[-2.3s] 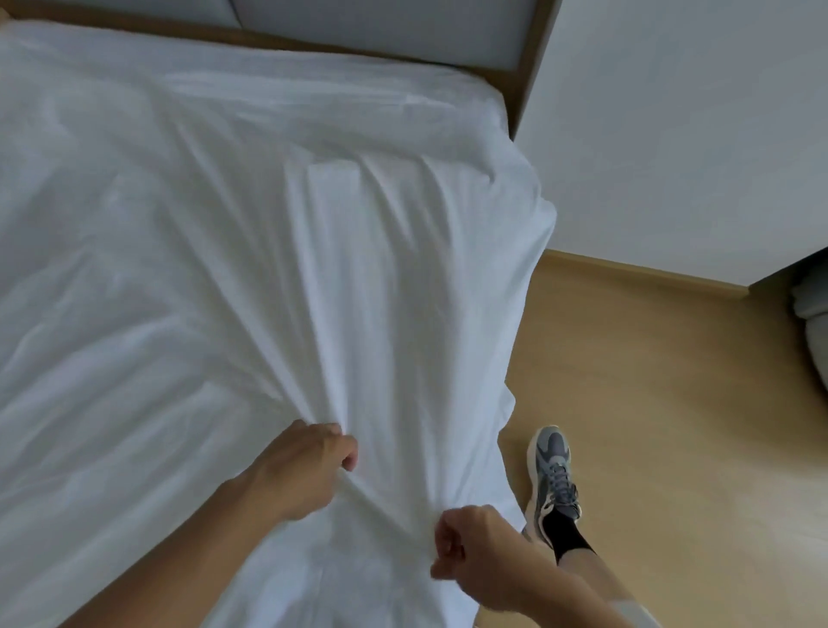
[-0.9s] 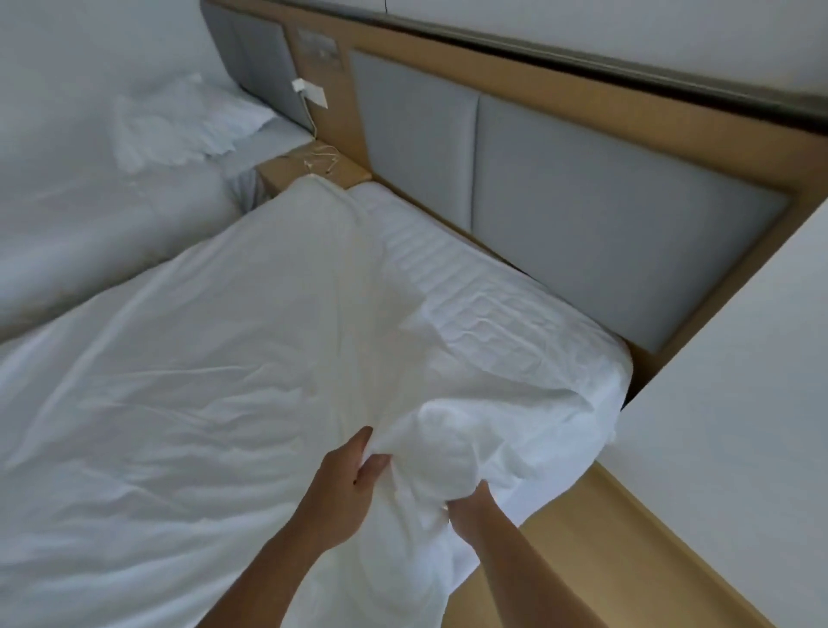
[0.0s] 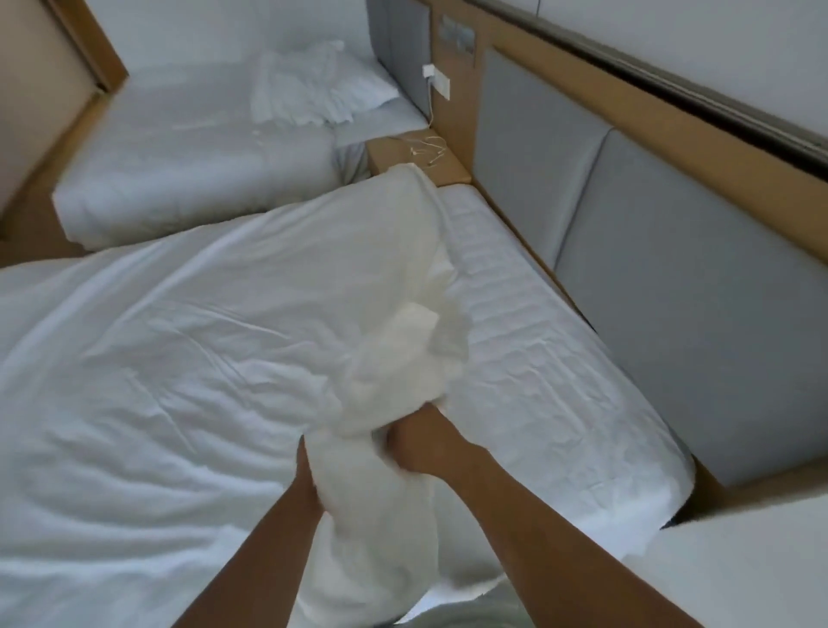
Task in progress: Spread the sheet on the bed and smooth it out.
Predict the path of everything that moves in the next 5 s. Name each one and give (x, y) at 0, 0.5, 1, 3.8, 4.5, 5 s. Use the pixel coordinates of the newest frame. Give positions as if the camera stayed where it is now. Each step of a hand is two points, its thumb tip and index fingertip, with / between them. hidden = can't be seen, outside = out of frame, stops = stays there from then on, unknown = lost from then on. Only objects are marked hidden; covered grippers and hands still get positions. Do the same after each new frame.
white bed sheet (covered duvet): (213, 388) (135, 390) (127, 370) (177, 366) (171, 360) (178, 362)
left hand: (336, 416)/(350, 437) (304, 397)/(326, 400) (315, 401)/(310, 401) (296, 434)/(295, 433) (348, 375)/(342, 384) (327, 402)/(318, 413)
right hand: (384, 433)/(381, 429) (327, 380)/(332, 402) (371, 410)/(367, 420) (391, 360)/(392, 371) (396, 365)/(381, 389) (380, 420)/(368, 439)

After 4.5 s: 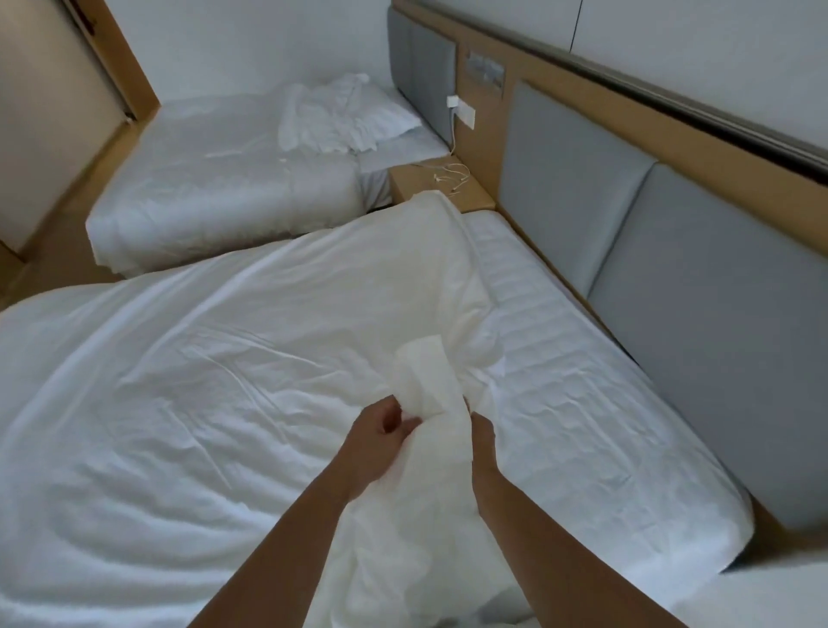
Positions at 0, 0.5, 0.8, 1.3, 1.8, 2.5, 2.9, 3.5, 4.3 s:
white bed sheet (covered duvet): (239, 401) (246, 404) (238, 412) (323, 401) (352, 400) (312, 400) (307, 391) (327, 389) (397, 393)
left hand: (419, 419)/(409, 426) (403, 449)/(390, 459) (426, 515)/(402, 515) (461, 466)/(457, 474) (548, 485)/(546, 471) (440, 488)/(437, 503) (459, 442)/(448, 474) (497, 382)/(502, 402) (592, 374)/(595, 384)
right hand: (458, 404)/(444, 430) (448, 465)/(432, 483) unknown

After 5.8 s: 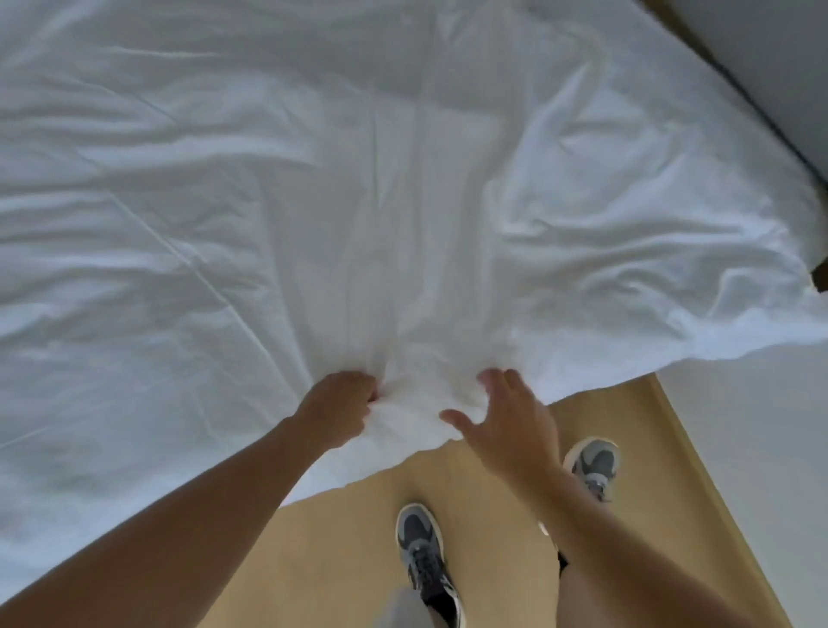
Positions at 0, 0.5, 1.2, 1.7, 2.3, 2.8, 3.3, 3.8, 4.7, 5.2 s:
white bed sheet (covered duvet): (323, 220) (261, 250) (63, 339) outside outside outside outside outside outside outside
left hand: (369, 406)/(369, 399) (224, 461)/(228, 445) (31, 522)/(36, 523) outside outside outside outside outside outside outside
right hand: (447, 398)/(483, 377) (341, 468)/(342, 465) (189, 536)/(180, 547) (90, 585)/(63, 600) outside outside outside outside outside outside

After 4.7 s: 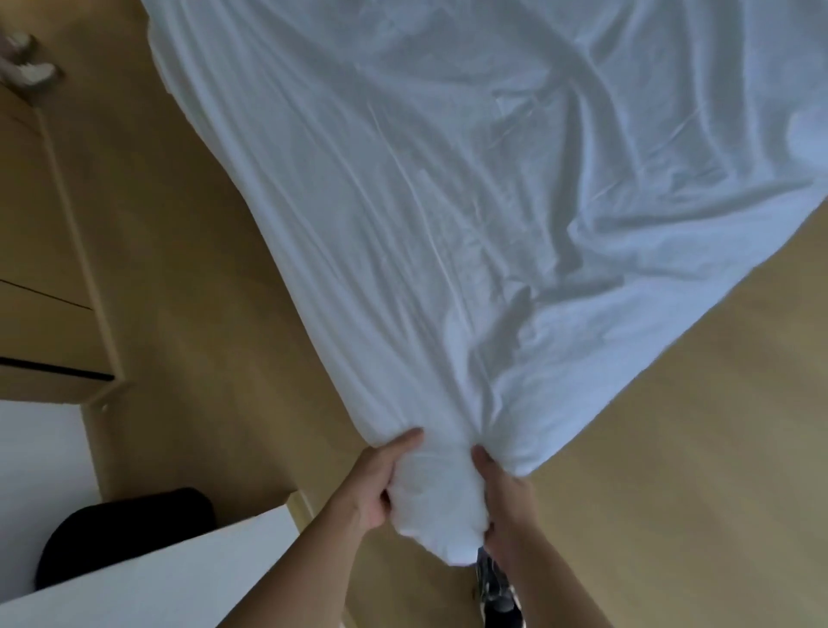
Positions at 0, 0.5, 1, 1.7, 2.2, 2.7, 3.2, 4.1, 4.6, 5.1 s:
white bed sheet (covered duvet): (498, 194) (503, 193) (472, 149) (443, 55) (451, 37) (390, 31) (344, 25) (276, 9) outside outside
left hand: (433, 437)/(432, 445) (414, 449)/(437, 461) (379, 356)/(394, 371) (354, 218)/(362, 215) (307, 151)/(324, 151) (283, 108)/(284, 107) (240, 93)/(240, 89) (185, 18)/outside outside/(181, 9) (131, 9)/(148, 19)
right hand: (468, 454)/(469, 454) (466, 499)/(459, 504) (479, 498)/(479, 494) (456, 388)/(453, 380) (408, 284)/(405, 283) (325, 182)/(317, 174) (273, 156)/(267, 140) (196, 90)/(203, 108) (180, 74)/(175, 75) (140, 25)/(158, 65)

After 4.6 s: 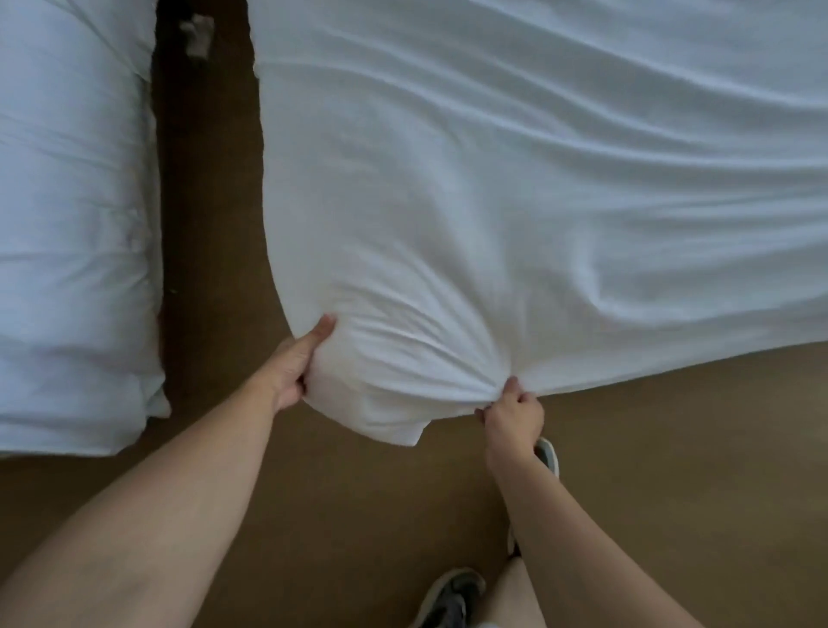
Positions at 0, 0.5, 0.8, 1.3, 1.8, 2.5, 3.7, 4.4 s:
white bed sheet (covered duvet): (530, 194) (466, 224) (420, 238) (383, 208) (349, 157) outside outside outside
left hand: (339, 319)/(341, 333) (323, 418)/(325, 404) (306, 391)/(324, 373) (297, 403)/(303, 414) (268, 303)/(298, 311) (247, 48)/(275, 85) outside outside
right hand: (515, 379)/(492, 393) (373, 413)/(376, 437) (391, 445)/(382, 439) (295, 426)/(311, 400) (309, 475)/(309, 438) (264, 209)/(292, 209) outside/(260, 17) outside

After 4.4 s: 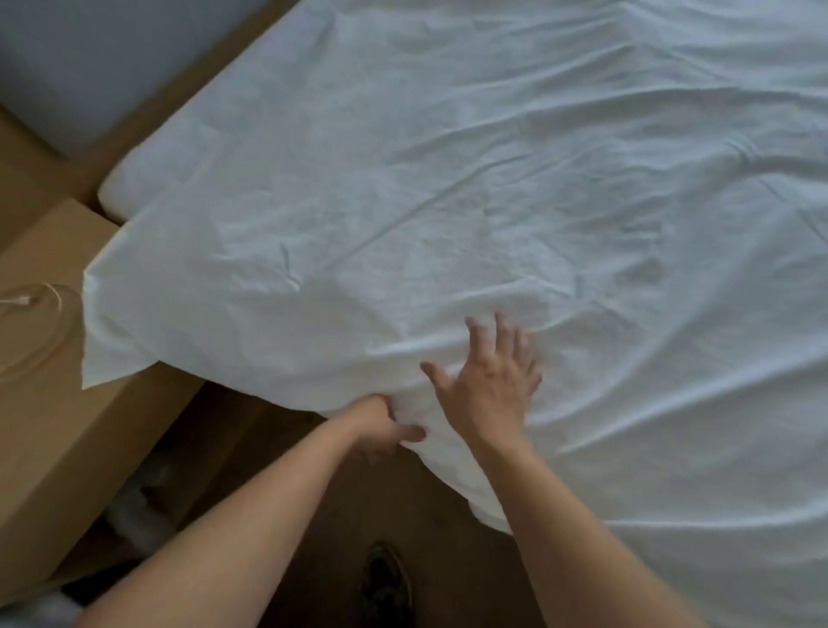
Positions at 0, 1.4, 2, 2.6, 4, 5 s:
white bed sheet (covered duvet): (543, 246) (468, 77) (708, 283) (718, 257) outside outside
left hand: (427, 424)/(404, 433) (262, 280)/(272, 236) (609, 545)/(595, 463) (473, 334)/(417, 282) (592, 373)/(599, 313) unknown
right hand: (427, 365)/(468, 330) (331, 187)/(348, 195) (571, 310)/(591, 341) (598, 305)/(611, 327) (723, 470)/(710, 460) unknown

